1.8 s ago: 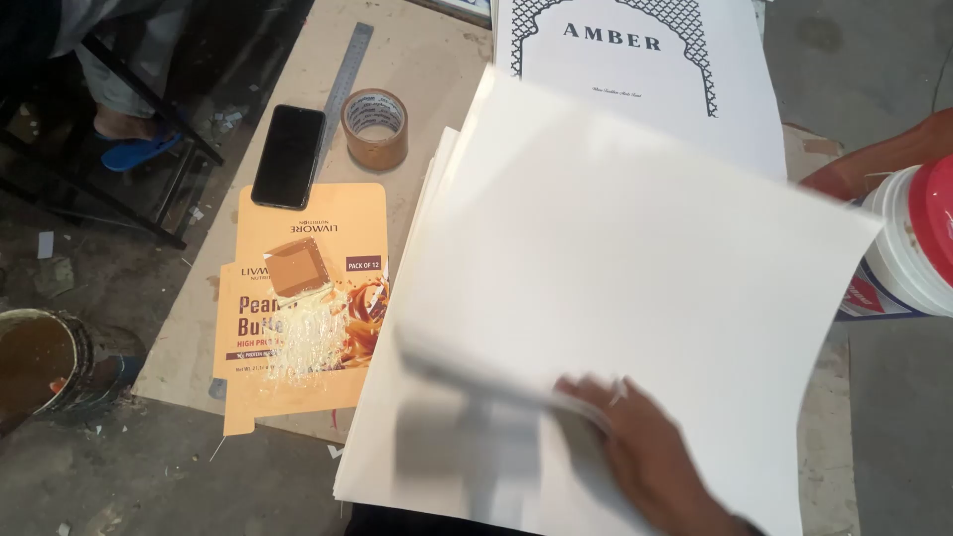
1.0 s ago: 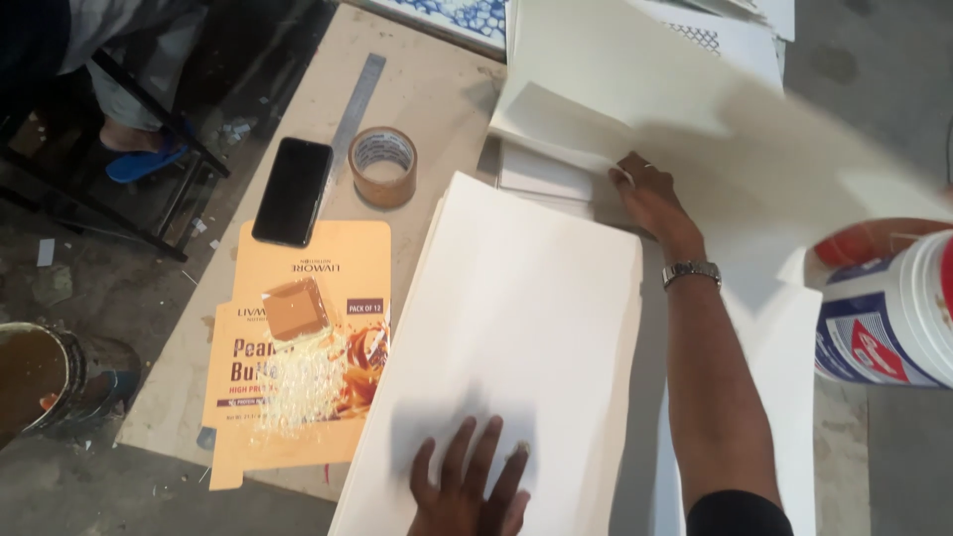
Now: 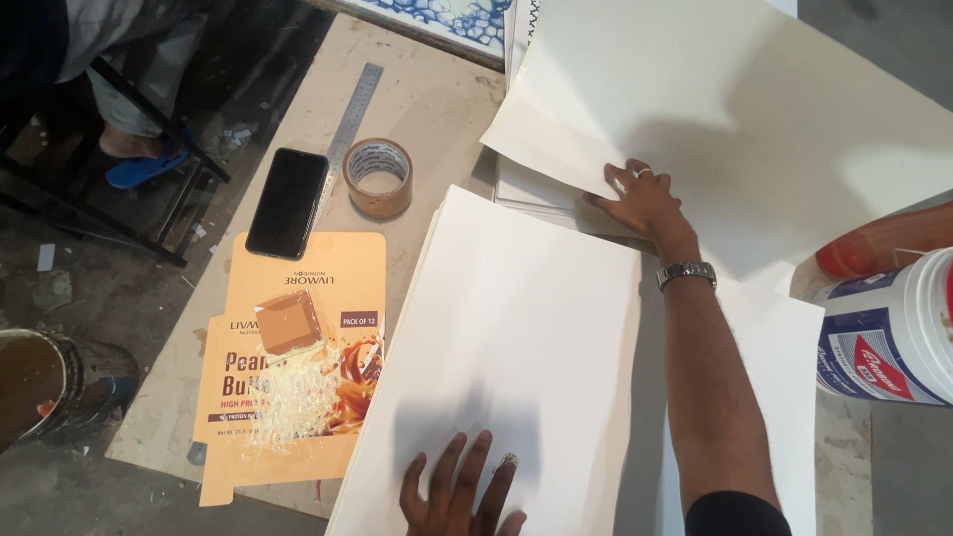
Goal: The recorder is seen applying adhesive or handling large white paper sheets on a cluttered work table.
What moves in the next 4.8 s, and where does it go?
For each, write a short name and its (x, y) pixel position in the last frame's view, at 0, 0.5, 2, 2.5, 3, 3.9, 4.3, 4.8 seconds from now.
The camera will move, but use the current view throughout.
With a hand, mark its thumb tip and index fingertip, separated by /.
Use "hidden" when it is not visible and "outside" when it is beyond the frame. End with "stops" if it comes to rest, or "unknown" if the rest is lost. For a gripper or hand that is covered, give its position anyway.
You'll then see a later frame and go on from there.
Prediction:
left hand: (516, 506)/(504, 457) (519, 505)/(506, 454) (504, 526)/(475, 487) (288, 420)/(263, 384) (309, 400)/(289, 365) (237, 420)/(267, 391) (355, 330)/(368, 301) (452, 215)/(460, 191)
right hand: (582, 201)/(608, 171) (578, 204)/(604, 174) (479, 374)/(488, 325) (477, 374)/(486, 326) (477, 373)/(486, 325) (475, 373)/(482, 323) (470, 376)/(481, 322) (462, 389)/(483, 326)

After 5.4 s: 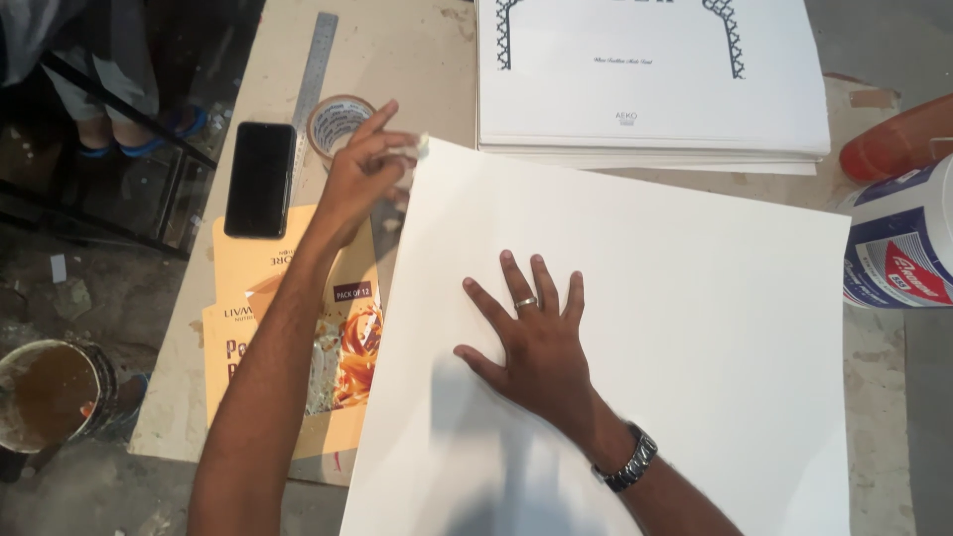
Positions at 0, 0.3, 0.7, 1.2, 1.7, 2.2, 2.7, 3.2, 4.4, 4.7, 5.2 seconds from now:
left hand: (404, 171)/(418, 145) (409, 166)/(423, 144) (407, 173)/(424, 145) (404, 187)/(419, 175) (372, 316)/(393, 304) (344, 484)/(354, 476) (300, 529)/(327, 525) outside/(315, 521) (401, 176)/(422, 145) (393, 185)/(420, 168) (386, 185)/(421, 177)

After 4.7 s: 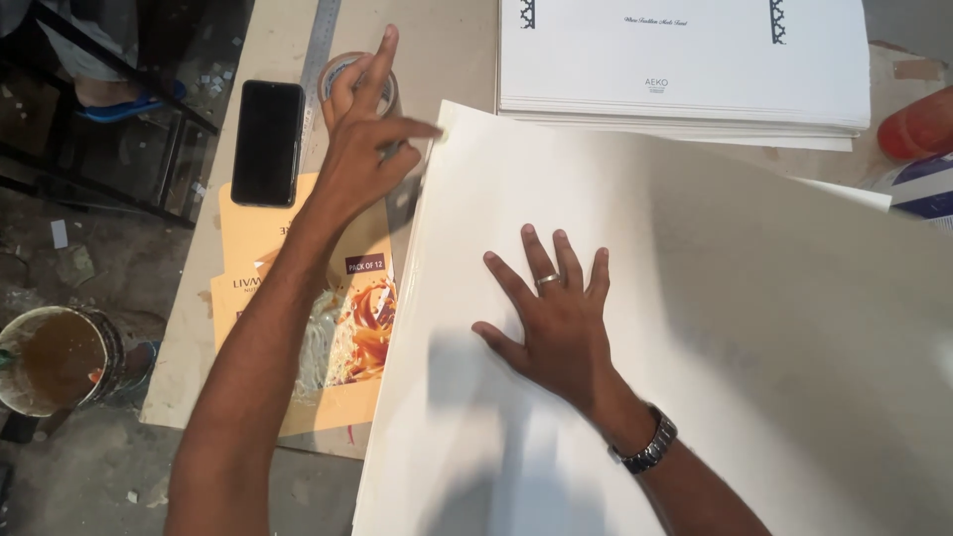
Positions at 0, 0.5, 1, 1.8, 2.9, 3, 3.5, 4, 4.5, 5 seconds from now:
large white paper sheet: (640, 342) (640, 342) (640, 342) (640, 342) (640, 342) (656, 362) (602, 146) outside outside outside
left hand: (404, 153)/(433, 134) (397, 153)/(435, 144) (396, 331)/(407, 321) (309, 527)/(346, 519) outside/(513, 471) outside/(504, 467) outside/(550, 529) (544, 484)/(551, 446) (542, 449)/(544, 425) (546, 449)/(541, 417)
right hand: (479, 327)/(491, 257) (477, 330)/(490, 259) (478, 322)/(489, 252) (475, 317)/(495, 262) (534, 437)/(532, 369) (546, 517)/(538, 426) (656, 302)/(666, 267) (656, 71)/(673, 98) (665, 57)/(683, 90) (643, 80)/(671, 76)

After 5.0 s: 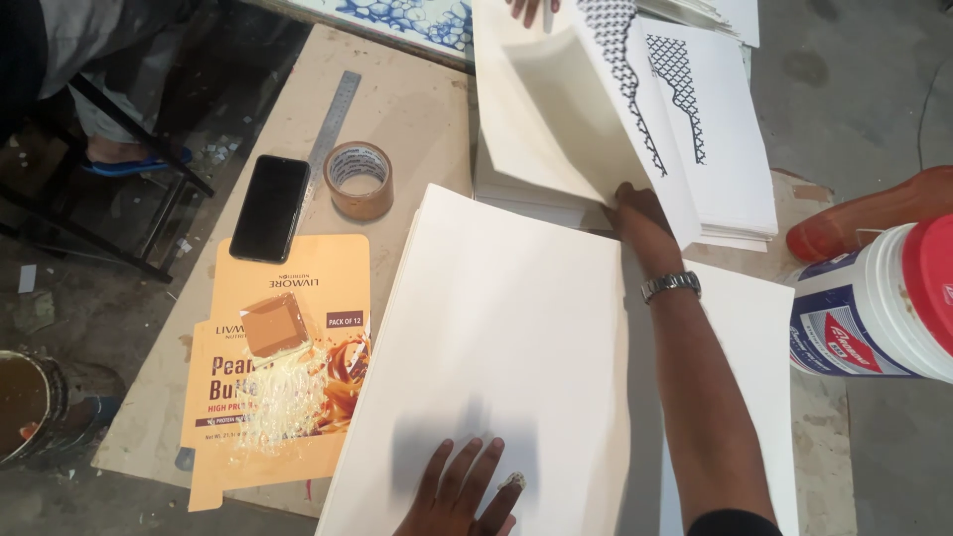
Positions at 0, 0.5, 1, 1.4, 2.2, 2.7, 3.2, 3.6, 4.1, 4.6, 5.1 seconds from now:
large white paper sheet: (566, 409) (566, 409) (566, 409) (566, 409) (566, 409) (596, 408) (596, 405) (622, 388) (626, 372) (632, 409) (642, 423)
left hand: (512, 517)/(510, 479) (512, 523)/(510, 482) (503, 516)/(488, 459) (324, 234)/(236, 176) (355, 285)/(280, 214) outside/(381, 479) outside/(409, 466) outside/(411, 459) outside/(375, 461) (423, 432)/(373, 388) (423, 434)/(374, 387)
right hand: (603, 199)/(625, 199) (591, 202)/(594, 201) (456, 311)/(463, 279) (448, 319)/(460, 271) (453, 317)/(465, 270) (421, 234)/(470, 201) (428, 211)/(449, 178) (424, 208)/(443, 179) (442, 198)/(445, 178) (468, 196)/(469, 166) (472, 230)/(490, 211)

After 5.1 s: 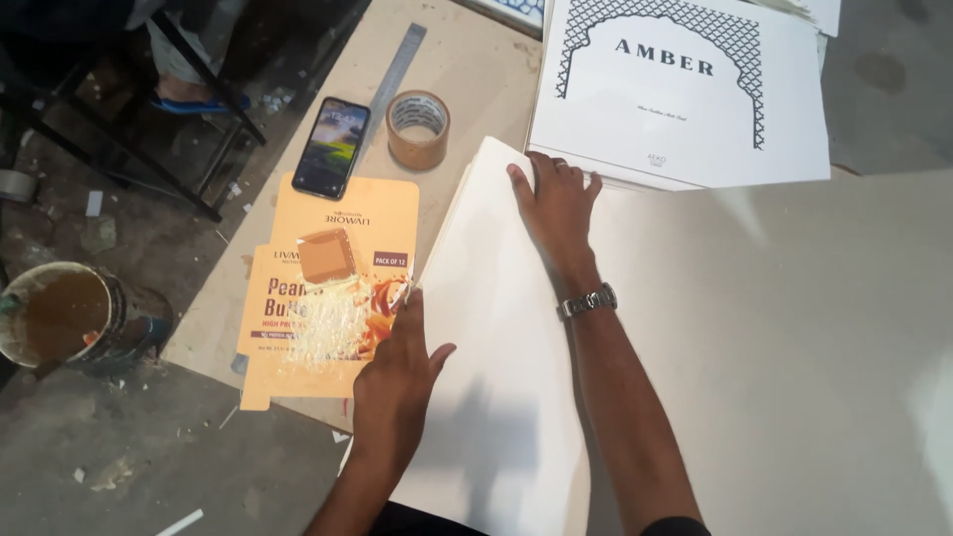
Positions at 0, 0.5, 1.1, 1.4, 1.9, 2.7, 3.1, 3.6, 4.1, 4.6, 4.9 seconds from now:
large white paper sheet: (663, 357) (648, 366) (658, 367) (664, 361) (615, 353) stops
left hand: (451, 349)/(410, 297) (441, 349)/(410, 300) (373, 469)/(419, 398) (442, 421)/(439, 338) (488, 317)/(475, 266) (444, 320)/(421, 256) (332, 340)/(320, 299) (341, 338)/(327, 312) (325, 311)/(349, 286) (478, 179)/(483, 153) (486, 170)/(493, 145)
right hand: (514, 172)/(533, 158) (510, 168)/(530, 151) (506, 169)/(524, 153) (507, 166)/(526, 152) (585, 149)/(583, 137) (528, 287)/(548, 237) (533, 278)/(554, 238) (536, 272)/(556, 235) (537, 272)/(557, 232) (527, 276)/(551, 233) (528, 275)/(553, 233)

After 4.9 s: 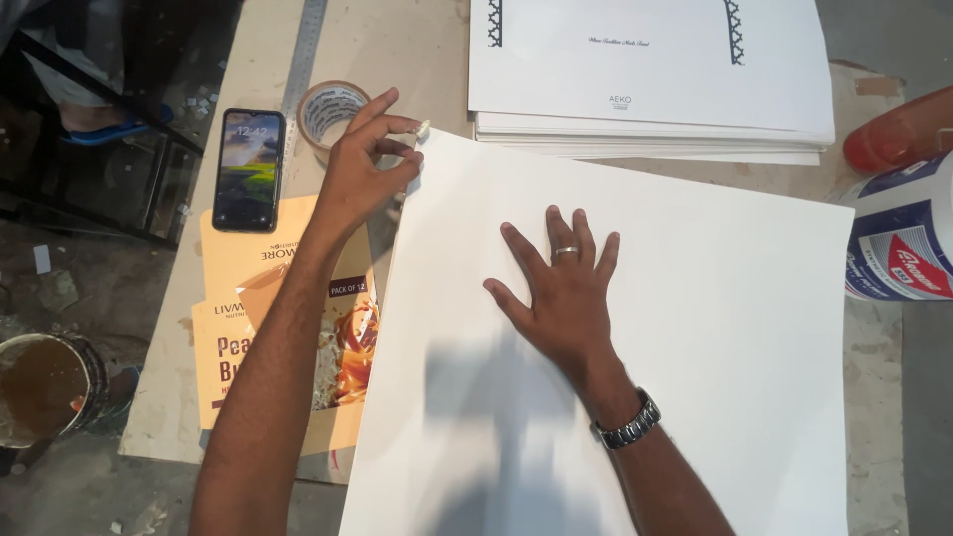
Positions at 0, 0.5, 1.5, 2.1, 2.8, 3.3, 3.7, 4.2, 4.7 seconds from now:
left hand: (418, 164)/(419, 131) (408, 161)/(415, 141) (408, 150)/(422, 133) (385, 247)/(405, 235) (343, 506)/(351, 495) (324, 482)/(359, 476) outside (301, 512)/(329, 480) (386, 166)/(413, 128)

